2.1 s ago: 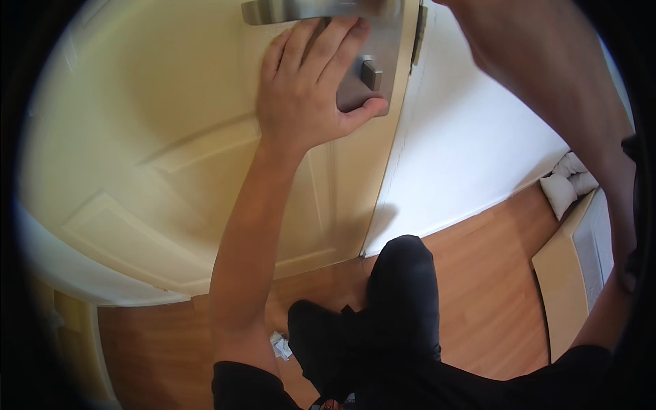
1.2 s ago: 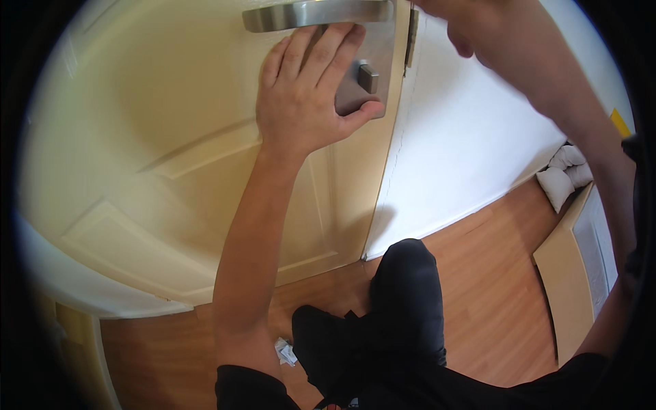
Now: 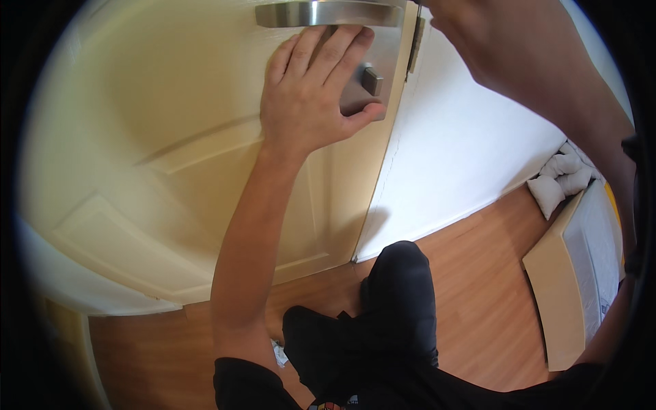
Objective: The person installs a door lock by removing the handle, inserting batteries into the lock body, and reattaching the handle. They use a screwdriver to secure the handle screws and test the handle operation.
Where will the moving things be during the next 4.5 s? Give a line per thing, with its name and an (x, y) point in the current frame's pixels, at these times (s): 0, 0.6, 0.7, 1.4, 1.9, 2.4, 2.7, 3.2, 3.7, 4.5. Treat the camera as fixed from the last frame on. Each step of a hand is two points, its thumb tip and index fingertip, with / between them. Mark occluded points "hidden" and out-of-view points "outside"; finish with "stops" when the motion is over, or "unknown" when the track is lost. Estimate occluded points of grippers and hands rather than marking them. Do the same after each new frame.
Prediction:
yellow and black screwdriver: hidden (467, 14) outside (471, 31) hidden hidden hidden hidden hidden (525, 75)
left hand: (381, 102)/(367, 38) (383, 105)/(367, 39) (384, 106)/(366, 40) (381, 104)/(366, 39) (393, 40)/(380, 20) outside outside outside outside outside
right hand: (459, 13)/(491, 32) outside/(448, 27) (458, 23)/(491, 50) (445, 3)/(463, 33) (478, 36)/(488, 32) (445, 8)/(466, 19) (456, 12)/(469, 23) outside outside (509, 53)/(499, 62)

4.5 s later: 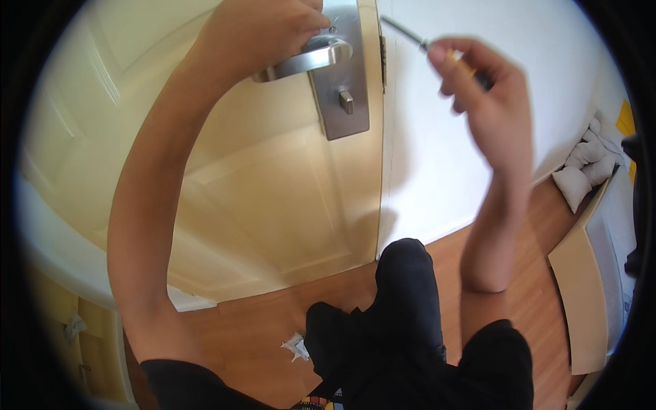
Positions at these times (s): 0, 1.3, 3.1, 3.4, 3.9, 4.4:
yellow and black screwdriver: (451, 58) (373, 116) (379, 119) (381, 155) (378, 180) (360, 189)
left hand: (306, 35)/(305, 33) (321, 26)/(321, 21) unknown
right hand: (425, 46)/(430, 55) (354, 117)/(367, 106) (367, 114)/(385, 113) (377, 153)/(384, 152) (380, 180)/(381, 177) (365, 191)/(363, 182)

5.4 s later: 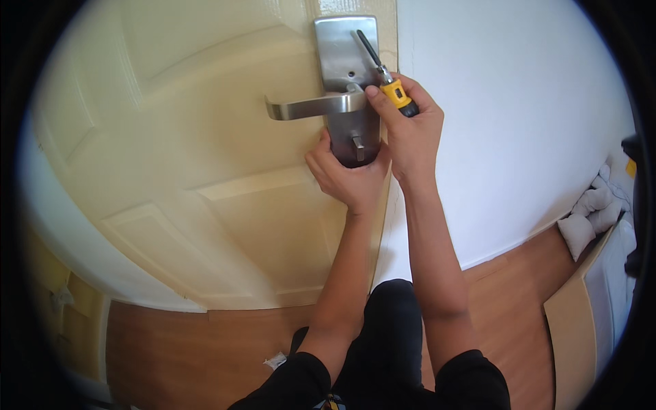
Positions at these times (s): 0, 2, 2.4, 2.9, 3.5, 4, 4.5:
silver door handle with cover plate: (351, 97) (280, 281) (319, 298) (339, 314) (334, 320) (316, 314) (316, 314)
yellow and black screwdriver: (392, 88) (295, 291) (311, 274) (394, 278) (376, 308) (370, 312) (370, 312)
left hand: (375, 141)/(331, 131) (329, 298)/(311, 285) (337, 293)/(338, 294) (348, 314)/(348, 317) (340, 328)/(339, 331) (352, 309)/(355, 319) (362, 276)/(346, 271)
right hand: (371, 88)/(379, 77) (297, 296)/(297, 281) (327, 278)/(328, 268) (399, 286)/(403, 284) (381, 314)/(379, 308) (385, 305)/(384, 301) (358, 267)/(345, 275)

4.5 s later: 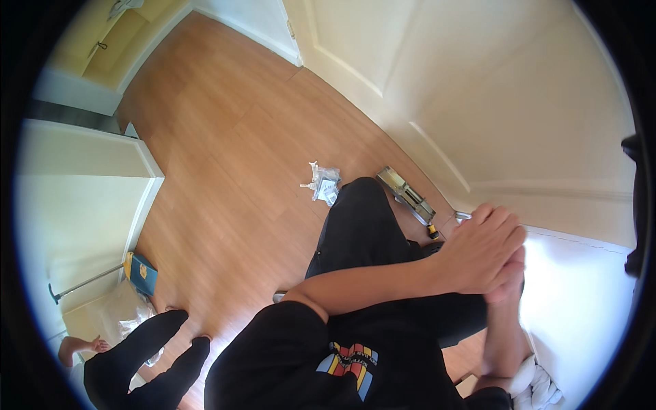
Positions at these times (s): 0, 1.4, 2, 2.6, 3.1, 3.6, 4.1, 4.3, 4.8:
clear plastic battery case: hidden (463, 231) (486, 278) (483, 266) (491, 241) (498, 255) (507, 268) (509, 269) (533, 245)
left hand: (517, 267)/(514, 241) (459, 255)/(472, 198) (477, 300)/(520, 254) (490, 259)/(495, 264) (494, 206)/(512, 213) (506, 220)/(530, 216) (517, 234)/(538, 236) (520, 232)/(543, 236) (541, 203)/(567, 213)
right hand: (509, 232)/(492, 220) (479, 245)/(470, 223) (475, 293)/(501, 252) (482, 272)/(497, 270) (467, 281)/(484, 275) unknown

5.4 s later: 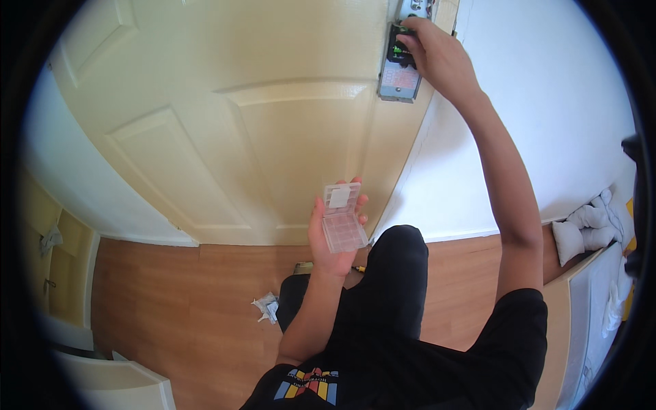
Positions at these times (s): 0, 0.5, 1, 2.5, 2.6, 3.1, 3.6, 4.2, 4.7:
clear plastic battery case: (342, 217) (344, 225) (338, 228) (331, 229) (332, 228) (337, 232) (341, 243) (338, 245) (337, 237)
black and green AA battery: (404, 30) (338, 225) (336, 229) (330, 230) (329, 229) (335, 232) (340, 239) (338, 240) (336, 236)
black and green AA battery: (406, 42) (406, 42) (406, 42) (409, 43) (410, 43) (334, 237) (344, 245) (340, 246) (336, 242)
left hand: (316, 199)/(341, 182) (321, 209)/(342, 192) (315, 214)/(329, 202) (308, 211)/(330, 200) (309, 210)/(331, 199) (323, 227)/(335, 201) (335, 248)/(334, 218) (331, 248)/(331, 219) (316, 231)/(334, 209)
right hand: (400, 38)/(406, 23) (344, 233)/(345, 223) (413, 49)/(421, 53) (411, 50)/(419, 41) (416, 48)/(422, 38) (343, 243)/(344, 233) (402, 65)/(410, 59) (384, 56)/(390, 50) (387, 62)/(393, 50)

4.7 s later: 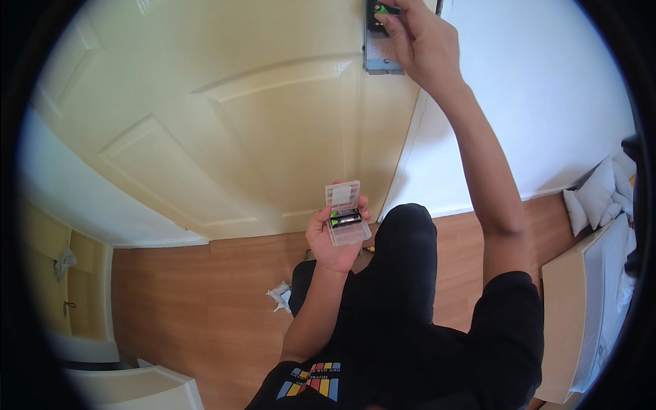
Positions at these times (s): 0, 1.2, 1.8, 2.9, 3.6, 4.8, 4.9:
clear plastic battery case: (346, 214) (336, 228) (332, 233) (338, 235) (335, 245) (312, 277) (311, 277)
black and green AA battery: (344, 213) (333, 225) (329, 231) (333, 229) hidden hidden hidden
black and green AA battery: (345, 220) (336, 232) (331, 237) (336, 235) hidden hidden hidden
black and green AA battery: (386, 10) (338, 238) (335, 243) (336, 241) hidden hidden hidden
black and green AA battery: (393, 18) (393, 18) (406, 15) (346, 242) hidden hidden hidden
left hand: (323, 211)/(340, 185) (317, 223)/(327, 200) (313, 225)/(323, 204) (310, 230)/(329, 214) (312, 234)/(327, 249) (298, 253)/(310, 269) (300, 253)/(309, 268)
right hand: (379, 21)/(383, 8) (392, 35)/(403, 37) (395, 11)/(407, 26) (352, 248)/(348, 237) (352, 258)/(355, 258) (435, 176)/(435, 182) (427, 189)/(428, 194)

